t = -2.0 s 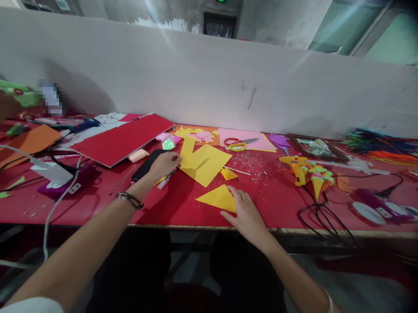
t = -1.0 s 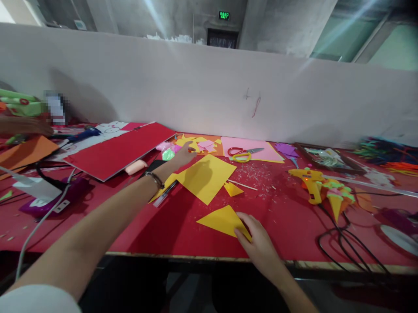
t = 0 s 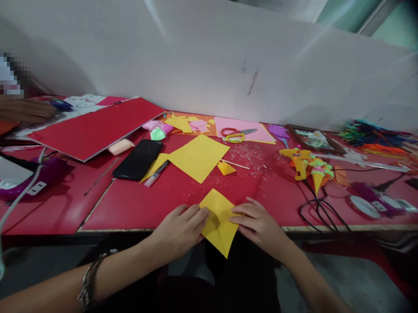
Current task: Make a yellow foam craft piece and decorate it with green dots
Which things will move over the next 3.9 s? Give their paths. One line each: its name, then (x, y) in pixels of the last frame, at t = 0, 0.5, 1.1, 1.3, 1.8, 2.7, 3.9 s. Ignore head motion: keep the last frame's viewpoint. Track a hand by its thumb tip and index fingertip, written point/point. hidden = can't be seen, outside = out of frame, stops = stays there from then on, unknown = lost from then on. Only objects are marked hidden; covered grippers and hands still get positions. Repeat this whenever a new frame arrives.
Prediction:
large yellow folded paper triangle: (219, 222) (215, 206) (215, 205) (214, 204) stops
left hand: (204, 232)/(211, 216) (200, 212)/(191, 219) (197, 205)/(189, 212) (199, 204)/(187, 213) (199, 204)/(187, 212) (198, 209)/(194, 204) (191, 210)/(214, 192)
right hand: (240, 225)/(228, 221) (231, 205)/(239, 216) (231, 204)/(238, 213) (231, 203)/(238, 213) (231, 202)/(237, 212) (230, 200)/(237, 210) (216, 224)/(206, 215)

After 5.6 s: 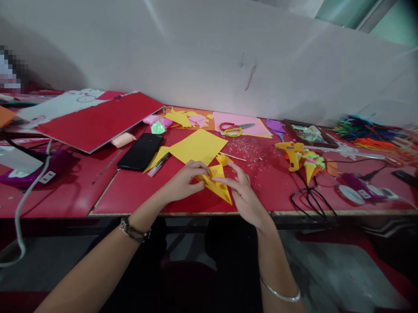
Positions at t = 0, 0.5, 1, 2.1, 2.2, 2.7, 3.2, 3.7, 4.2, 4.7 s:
large yellow folded paper triangle: (217, 183) (213, 189) (216, 177) (214, 167) (213, 167) (217, 171) (218, 181) (207, 179) stops
left hand: (205, 181)/(210, 183) (197, 177)/(192, 182) (210, 185)/(208, 168) (212, 176)/(211, 186) (211, 177)/(209, 187) (210, 180)/(209, 187) (213, 197)/(216, 189) (213, 184)/(219, 181) (215, 185)/(217, 185) (213, 182)/(213, 187)
right hand: (235, 187)/(215, 181) (227, 182)/(223, 183) (238, 175)/(240, 177) (217, 179)/(216, 177) (214, 179)/(214, 178) (217, 181)/(215, 180) (214, 190)/(211, 181) (210, 191)/(206, 182) (222, 179)/(217, 178) (221, 179)/(218, 180)

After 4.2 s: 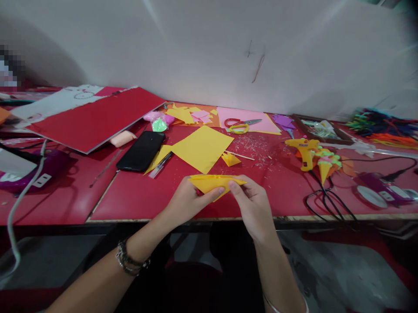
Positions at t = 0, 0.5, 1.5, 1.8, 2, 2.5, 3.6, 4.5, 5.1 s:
large yellow folded paper triangle: (214, 184) (215, 184) (214, 184) (215, 192) (216, 191) (221, 183) (220, 177) (228, 190) (228, 188)
left hand: (223, 190)/(225, 189) (221, 186)/(221, 192) (219, 185)/(220, 190) (224, 196)/(205, 206) (223, 195)/(212, 204) (218, 187)/(201, 197) (211, 175)/(202, 195) (219, 188)/(210, 206) (222, 190)/(213, 207)
right hand: (231, 183)/(225, 182) (230, 182)/(226, 184) (230, 183)/(228, 177) (224, 190)/(221, 190) (226, 187)/(223, 194) (227, 183)/(228, 184) (227, 194)/(233, 166) (226, 190)/(225, 190) (233, 184)/(233, 175)

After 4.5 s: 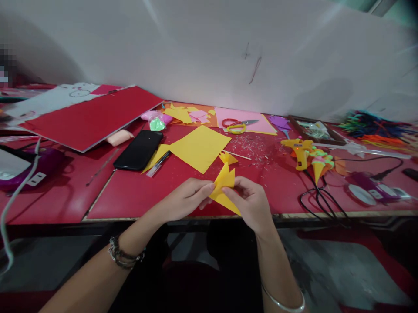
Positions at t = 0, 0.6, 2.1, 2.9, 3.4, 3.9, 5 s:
large yellow folded paper triangle: (225, 188) (225, 187) (223, 183) (224, 190) (223, 189) (219, 173) (226, 167)
left hand: (216, 186)/(208, 204) (219, 188)/(210, 205) (221, 194)/(216, 212) (220, 202)/(202, 211) (221, 200)/(210, 212) (217, 182)/(212, 201) (215, 176)/(216, 192)
right hand: (223, 188)/(222, 189) (229, 183)/(230, 173) (222, 189)/(227, 171) (220, 188)/(222, 197) (227, 180)/(225, 186) (220, 185)/(218, 194) (230, 180)/(231, 186)

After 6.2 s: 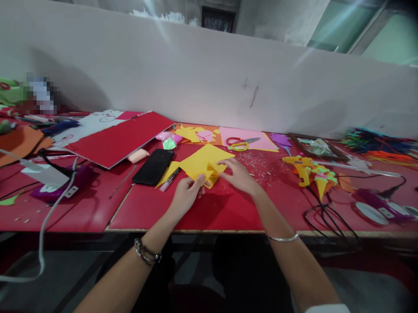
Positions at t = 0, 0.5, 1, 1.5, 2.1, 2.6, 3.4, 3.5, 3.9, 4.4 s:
large yellow folded paper triangle: (208, 178) (205, 181) (207, 179) (196, 150) (199, 152) (203, 156) (209, 157) stops
small yellow folded paper piece: (220, 169) (208, 180) stops
thin wooden stick: (241, 173) (241, 173) (241, 173) (229, 168) (222, 143) (221, 158) (236, 159) (236, 159) (237, 159) (236, 162)
left hand: (206, 175)/(209, 187) (210, 179)/(213, 192) (212, 181)/(211, 195) (202, 150)/(199, 159) (202, 152)/(199, 162) (205, 154)/(204, 163) (209, 156)/(212, 164) stops

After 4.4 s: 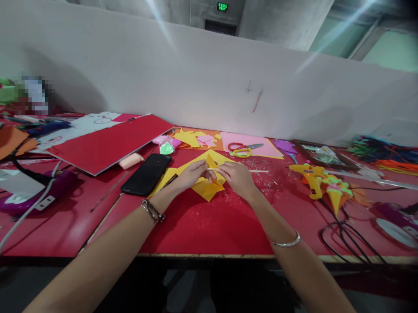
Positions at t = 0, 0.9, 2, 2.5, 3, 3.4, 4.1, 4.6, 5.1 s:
large yellow folded paper triangle: (212, 163) (213, 166) (213, 168) (214, 169) (214, 168) (216, 167) (219, 174) (216, 171) (220, 175)
thin wooden stick: (242, 170) (243, 174) (243, 177) (244, 175) (242, 182) (243, 182) (246, 182) (247, 176) (245, 178)
left hand: (211, 165)/(213, 173) (212, 166)/(213, 173) (213, 166)/(210, 171) (212, 164)/(209, 170) (214, 165)/(210, 173) (215, 166)/(213, 174) (220, 172)/(217, 180) (214, 164)/(213, 174) (218, 170)/(215, 178)
right hand: (218, 170)/(219, 175) (218, 171)/(220, 175) (219, 171)/(219, 175) (218, 171)/(220, 170) (217, 173)/(218, 180) (219, 173)/(220, 181) (223, 176)/(225, 186) (218, 171)/(219, 173) (221, 171)/(222, 178)

